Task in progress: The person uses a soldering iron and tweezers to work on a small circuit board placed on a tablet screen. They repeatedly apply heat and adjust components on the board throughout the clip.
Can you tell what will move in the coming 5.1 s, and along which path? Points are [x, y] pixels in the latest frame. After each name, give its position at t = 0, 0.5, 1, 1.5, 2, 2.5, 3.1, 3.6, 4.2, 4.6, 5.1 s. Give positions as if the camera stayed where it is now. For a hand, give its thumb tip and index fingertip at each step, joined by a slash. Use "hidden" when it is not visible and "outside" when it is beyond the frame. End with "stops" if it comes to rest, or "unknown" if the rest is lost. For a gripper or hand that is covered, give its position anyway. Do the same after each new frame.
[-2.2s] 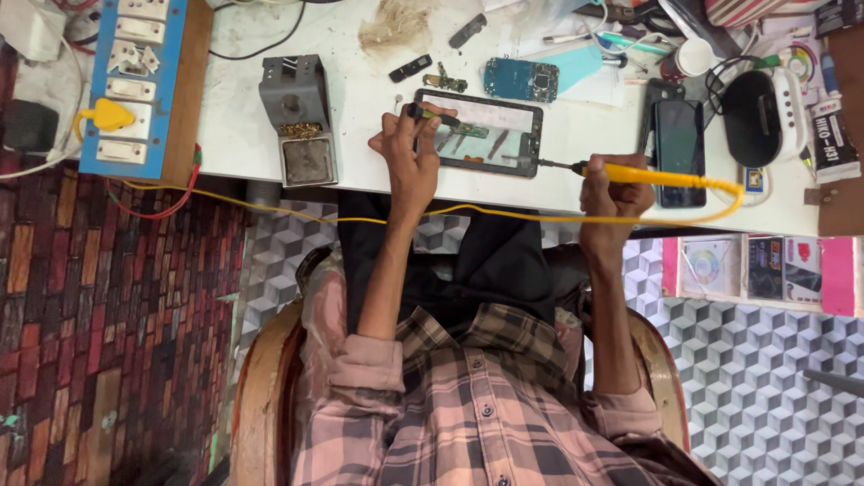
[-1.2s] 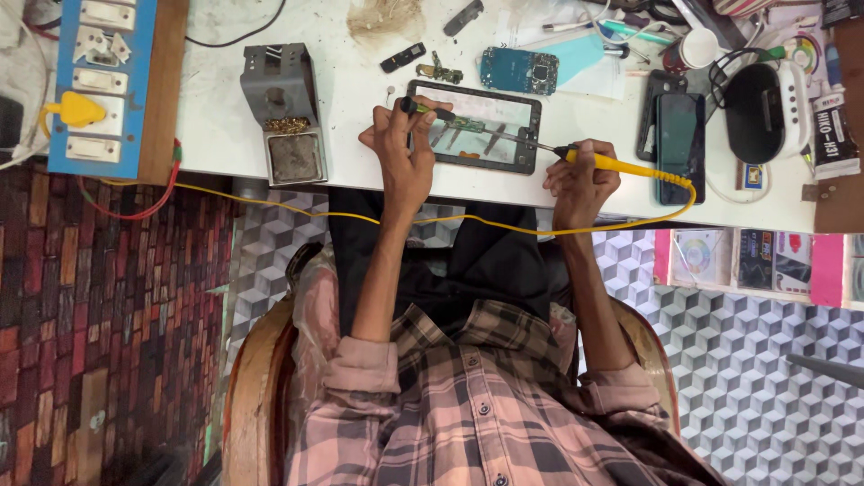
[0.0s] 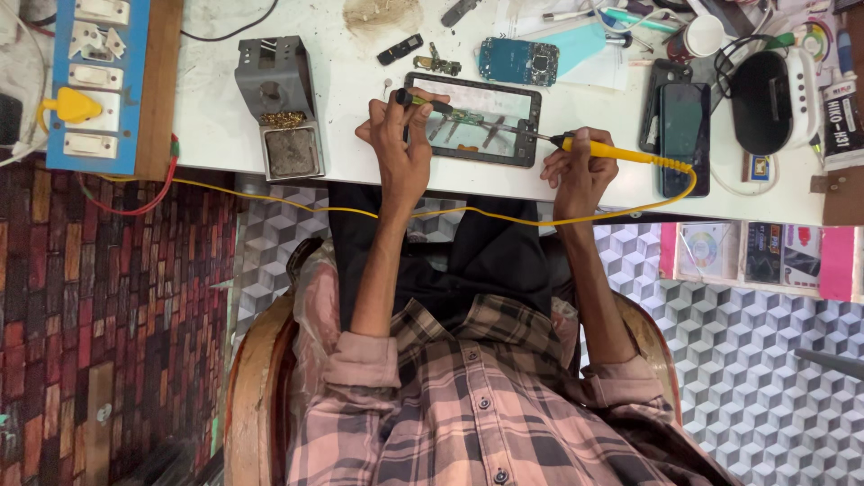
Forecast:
yellow soldering iron: [597, 147] [597, 149] [594, 152] [590, 137] [570, 98] [561, 88] [571, 108] [618, 127] [609, 129] stops
right hand: [587, 130]/[573, 138] [588, 131]/[574, 139] [584, 131]/[572, 141] [570, 112]/[564, 132] [542, 82]/[541, 108] [533, 71]/[533, 94] [539, 93]/[546, 117] [615, 111]/[602, 120] [600, 114]/[589, 123] stops

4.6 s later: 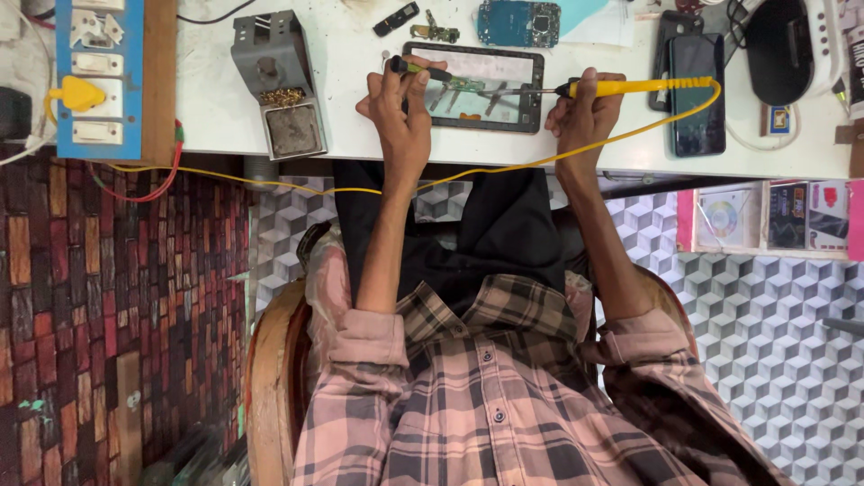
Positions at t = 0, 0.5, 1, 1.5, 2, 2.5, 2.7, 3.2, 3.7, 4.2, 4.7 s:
yellow soldering iron: [606, 88] [609, 87] [608, 87] [606, 87] [605, 88] [603, 87] [604, 88] [603, 92] [589, 104] [623, 113] [609, 126]
right hand: [596, 71]/[586, 84] [598, 72]/[588, 83] [599, 72]/[588, 83] [597, 71]/[588, 84] [597, 71]/[586, 84] [596, 71]/[586, 85] [598, 70]/[589, 87] [592, 76]/[586, 90] [562, 87]/[568, 97] [609, 94]/[603, 99] [585, 116]/[598, 106]

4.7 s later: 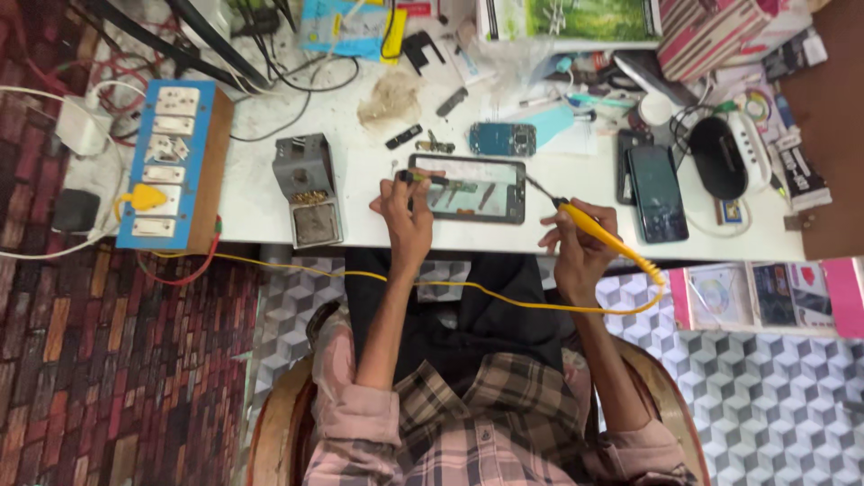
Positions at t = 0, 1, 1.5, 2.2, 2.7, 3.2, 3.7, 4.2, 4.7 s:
right hand: [564, 213]/[575, 205] [565, 210]/[578, 206] [565, 204]/[564, 212] [557, 198]/[548, 204] [563, 200]/[555, 215] stops

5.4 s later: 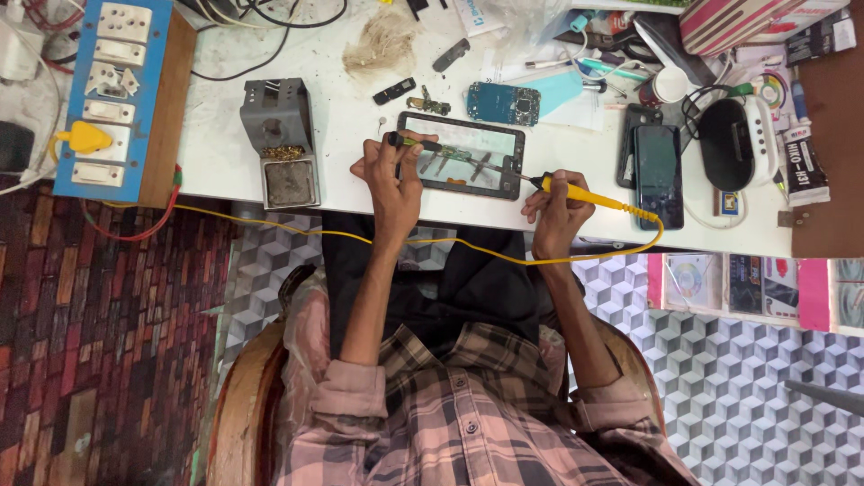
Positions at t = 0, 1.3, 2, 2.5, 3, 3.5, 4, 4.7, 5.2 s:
yellow soldering iron: [574, 192] [573, 191] [572, 189] [572, 189] [572, 188] [571, 188] [571, 189] [545, 137] [525, 134]
small green and black screwdriver: [419, 143] [418, 143] [418, 140] [418, 140] [417, 139] [417, 137] [420, 140] [421, 137] [436, 156]
left hand: [417, 147]/[419, 140] [419, 146]/[419, 138] [414, 146]/[413, 136] [417, 143]/[418, 135] [415, 141]/[414, 134] [413, 141]/[413, 133] [418, 145]/[416, 136] [418, 144]/[420, 132] [419, 150]/[453, 150]
right hand: [562, 173]/[550, 182] [561, 172]/[550, 181] [560, 171]/[550, 180] [561, 169]/[550, 180] [562, 169]/[550, 178] [560, 168]/[548, 178] [560, 167]/[554, 181] [514, 125]/[527, 148] [502, 123]/[517, 134]

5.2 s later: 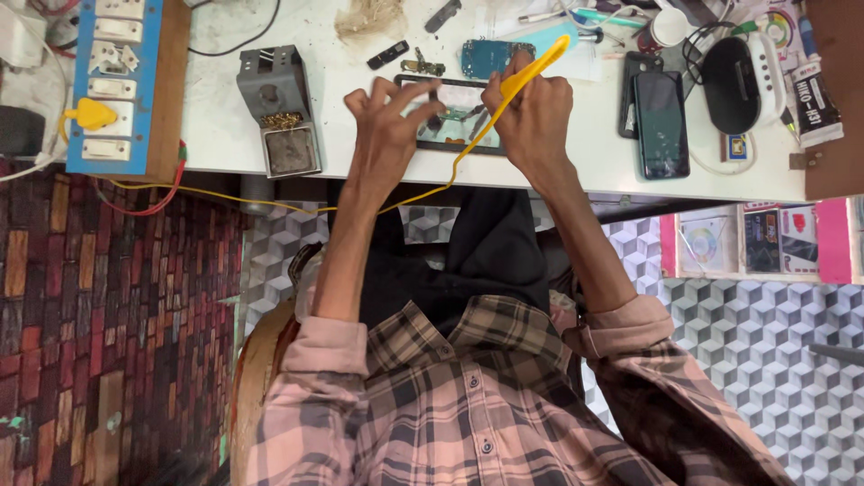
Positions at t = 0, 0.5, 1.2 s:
yellow soldering iron: [513, 85] [509, 70] [498, 26]
left hand: [409, 112]/[442, 109] [399, 133]/[440, 91] [522, 36]/[522, 25]
right hand: [490, 76]/[505, 86] [484, 93]/[490, 86] [483, 103]/[496, 69]

